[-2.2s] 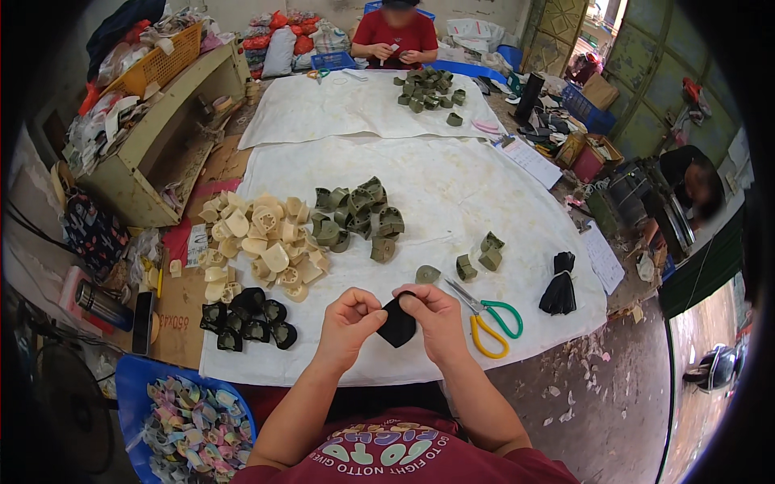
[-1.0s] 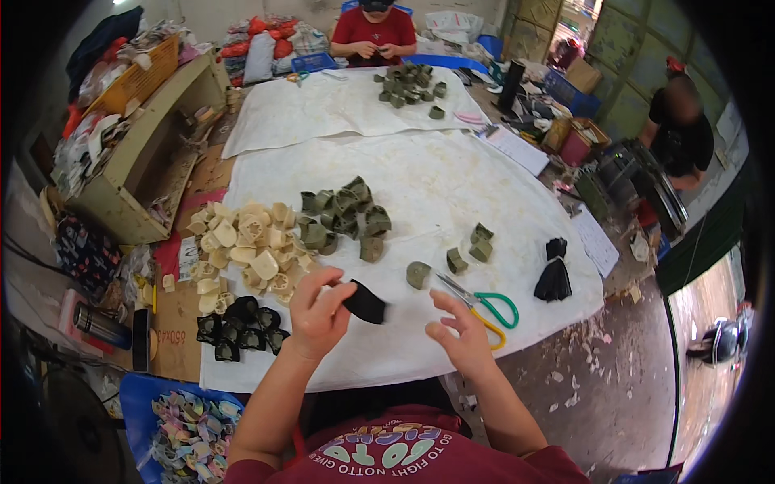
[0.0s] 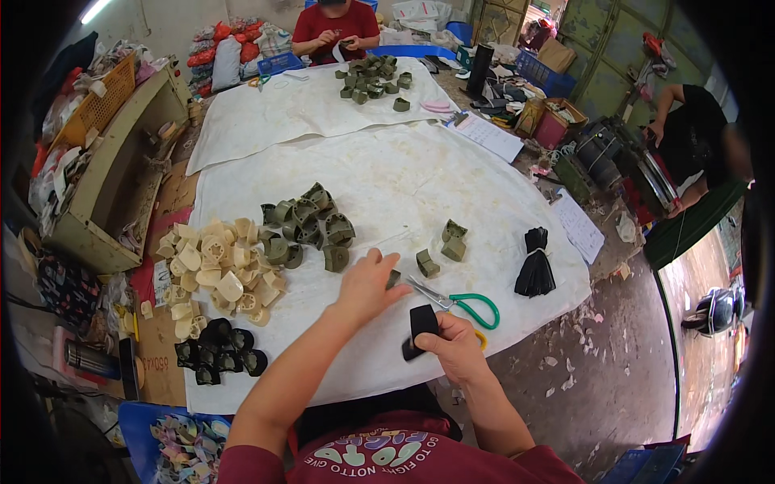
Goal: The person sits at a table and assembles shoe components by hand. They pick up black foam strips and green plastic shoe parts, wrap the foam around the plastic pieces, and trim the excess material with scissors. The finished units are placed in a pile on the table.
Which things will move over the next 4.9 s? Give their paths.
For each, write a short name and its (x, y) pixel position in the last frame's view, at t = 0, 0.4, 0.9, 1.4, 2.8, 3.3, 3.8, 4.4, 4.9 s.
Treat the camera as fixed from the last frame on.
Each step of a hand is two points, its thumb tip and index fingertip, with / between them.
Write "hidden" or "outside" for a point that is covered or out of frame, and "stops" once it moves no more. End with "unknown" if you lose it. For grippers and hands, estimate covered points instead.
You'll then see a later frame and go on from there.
black foam strip: (421, 329) (378, 340) (340, 364) (328, 355) (327, 355) (364, 355) (386, 332) (379, 342) (365, 361)
green plastic shoe heel: (391, 278) (336, 313) (296, 344) (302, 346) (306, 346) (317, 359) (338, 366) (337, 359) (332, 352)
left hand: (397, 285)/(392, 264) (329, 303)/(331, 293) (291, 344)/(287, 321) (270, 346)/(293, 313) (317, 358)/(293, 316) (331, 371)/(286, 324) (350, 384)/(311, 327) (354, 380)/(329, 336) (349, 371)/(331, 340)
right hand: (417, 340)/(417, 332) (380, 343)/(376, 333) (342, 358)/(332, 347) (331, 351)/(319, 309) (330, 348)/(320, 311) (348, 372)/(321, 340) (362, 349)/(349, 342) (354, 344)/(354, 335) (348, 354)/(346, 343)

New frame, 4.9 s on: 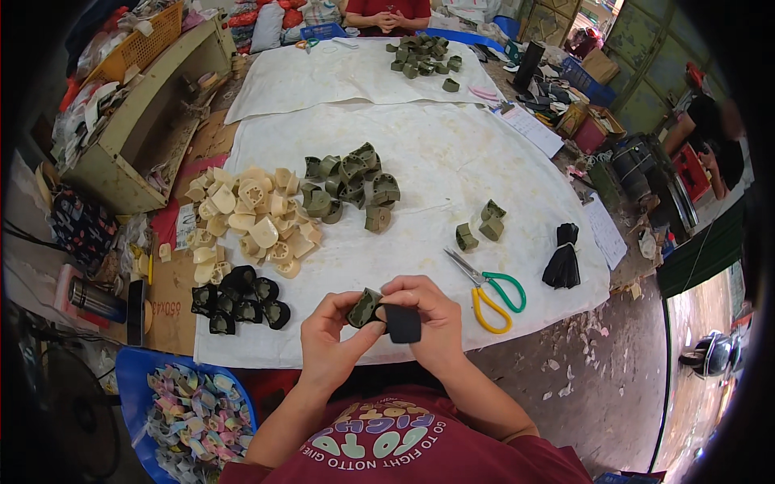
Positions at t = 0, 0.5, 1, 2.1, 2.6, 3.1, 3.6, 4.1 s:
black foam strip: (401, 322) (402, 328) (400, 331) (392, 336) (379, 332) (382, 341) (388, 342) (394, 350)
green plastic shoe heel: (366, 310) (380, 331) (378, 333) (382, 326) (376, 333) (379, 342) (385, 343) (389, 350)
scissors with green and yellow handles: (480, 282) (480, 282) (480, 282) (480, 282) (482, 280) (437, 356) (435, 361) (470, 295)
left hand: (381, 332)/(367, 298) (389, 355)/(386, 316) (385, 352)/(383, 313) (387, 342)/(388, 315) (376, 330)/(384, 322) (382, 337)/(389, 334) (389, 343)/(393, 345) (397, 366)/(400, 330)
right hand: (383, 313)/(384, 301) (396, 309)/(390, 304) (395, 308)/(392, 306) (419, 345)/(424, 323) (496, 309)/(500, 283) (442, 395)/(451, 353) (446, 398)/(448, 362) (477, 330)/(484, 303)

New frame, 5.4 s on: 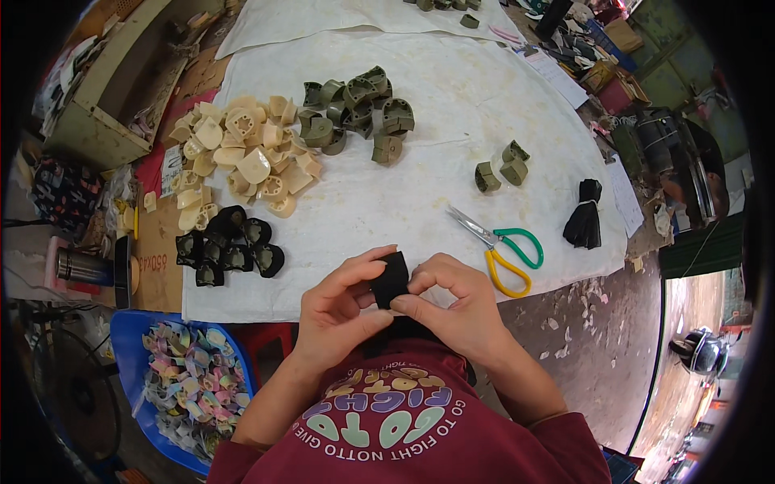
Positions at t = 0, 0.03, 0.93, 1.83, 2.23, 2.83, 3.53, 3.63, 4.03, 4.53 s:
black foam strip: (390, 280) (386, 277) (380, 293) (382, 277) (379, 278) (368, 274) (353, 262) (363, 264) (380, 275) (380, 298)
green plastic shoe heel: (387, 281) (384, 278) (389, 293) (396, 271) (387, 273) (377, 273) (358, 261) (363, 264) (387, 268) (381, 282)
left hand: (390, 314)/(384, 260) (387, 310)/(381, 259) (367, 292)/(374, 259) (407, 297)/(383, 233) (405, 299)/(385, 246) (393, 299)/(355, 228) (382, 279)/(361, 222) (385, 275)/(368, 226) (377, 285)/(368, 229) (349, 266)/(360, 220)
right hand: (401, 308)/(412, 296) (399, 308)/(410, 295) (393, 289)/(387, 256) (423, 227)/(385, 235) (386, 257)/(375, 247) (385, 267)/(370, 242) (383, 288)/(370, 242) (383, 287)/(370, 242) (413, 235)/(382, 220) (360, 316)/(356, 249)

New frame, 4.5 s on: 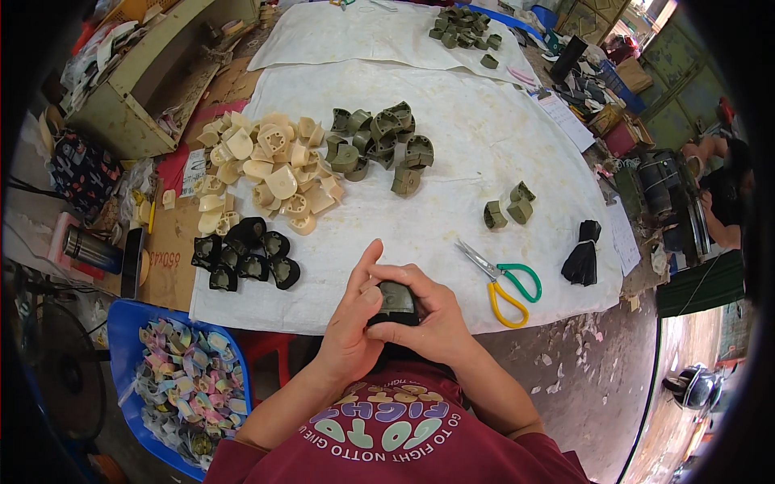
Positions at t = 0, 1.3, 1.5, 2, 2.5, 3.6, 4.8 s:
black foam strip: (392, 317) (355, 276) (358, 276) (375, 281) (385, 268) (388, 274) (381, 286)
green plastic shoe heel: (395, 302) (352, 277) (356, 276) (373, 281) (383, 267) (375, 272) (376, 286)
scissors with green and yellow handles: (495, 275) (496, 272) (497, 275) (514, 263) (455, 232) (424, 240) (506, 271)
left hand: (369, 285)/(379, 245) (357, 285)/(357, 256) (358, 294)/(371, 270) (375, 288)/(383, 271) (382, 265)/(388, 251) (398, 284)/(388, 253) (376, 291)/(384, 257)
right hand: (372, 332)/(374, 270) (489, 304)/(517, 268) (492, 300)/(514, 261) (511, 286)/(505, 252) (454, 257)/(442, 227) (427, 263)/(411, 256) (391, 281)/(384, 269)

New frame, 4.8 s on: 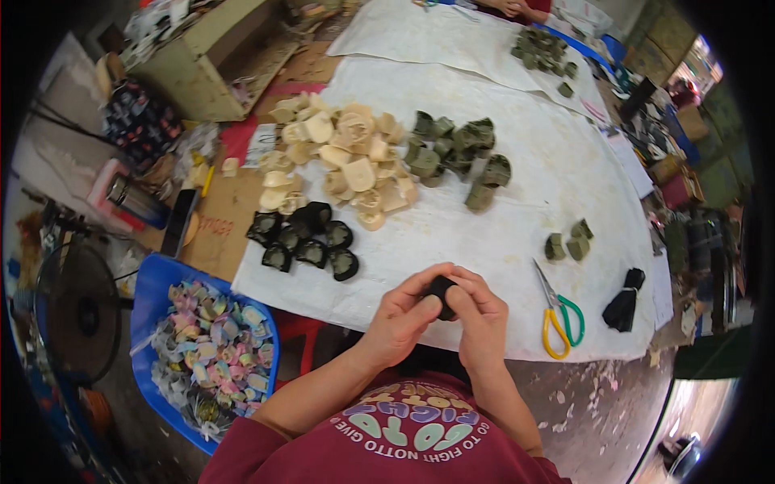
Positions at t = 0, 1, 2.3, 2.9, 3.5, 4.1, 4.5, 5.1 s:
green plastic shoe heel: (441, 296) hidden (244, 231) stops
bundle of black foam strips: (625, 301) (626, 295) (450, 294) (453, 302) (407, 355) (430, 281) (430, 271) (433, 270)
white rubber band: (630, 289) (630, 288) (441, 281) (449, 296) (446, 319) hidden hidden hidden
thin stack of black foam strips: hidden hidden hidden hidden hidden hidden (429, 260) (471, 266)
left hand: (438, 302)/(450, 269) (217, 212)/(209, 198) (453, 287)/(449, 262) (456, 312)/(460, 274) (369, 384)/(405, 312) (435, 284)/(408, 233) (412, 260)/(407, 231) (438, 271)/(436, 241)
right hand: (451, 293)/(446, 280) (616, 293)/(644, 294) (463, 298)/(467, 283) (458, 307)/(462, 304) (469, 309)/(472, 312) (464, 237)/(461, 231) (433, 274)/(439, 245) (476, 264)/(477, 244)

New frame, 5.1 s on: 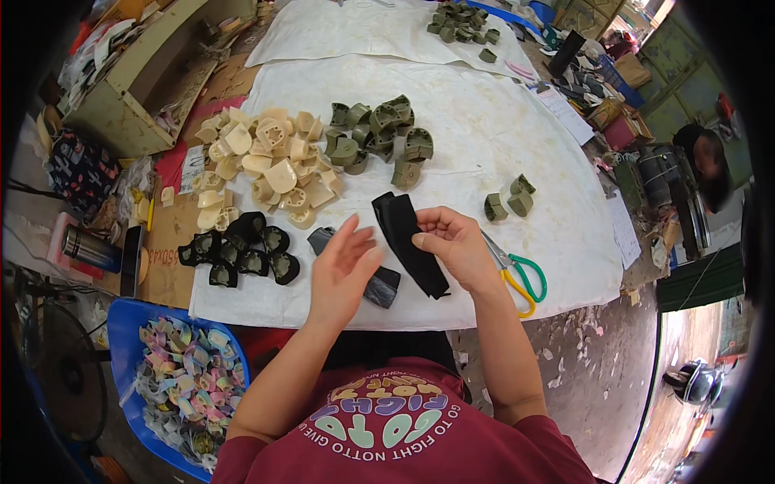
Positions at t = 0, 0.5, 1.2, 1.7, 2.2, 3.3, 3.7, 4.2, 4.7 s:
thin stack of black foam strips: (409, 243) (414, 243) (411, 243) (410, 246) (415, 252) (429, 249) stops
black foam strip: hidden hidden hidden hidden hidden (433, 242) (429, 239) (426, 241) (450, 259)
left hand: (376, 255)/(368, 226) (400, 240)/(406, 224) (398, 239)/(399, 222) (400, 241)/(399, 226) (405, 236)/(409, 232) (420, 240)/(422, 236) (417, 241)/(418, 241) (412, 243)/(412, 246) (393, 233)/(395, 236)
right hand: (414, 240)/(412, 221) (413, 234)/(417, 234) (411, 235)/(409, 238) (408, 234)/(409, 237) (418, 233)/(416, 240) (436, 241)/(437, 247) (434, 243)/(436, 248) (429, 245)/(431, 250) (498, 272)/(494, 276)

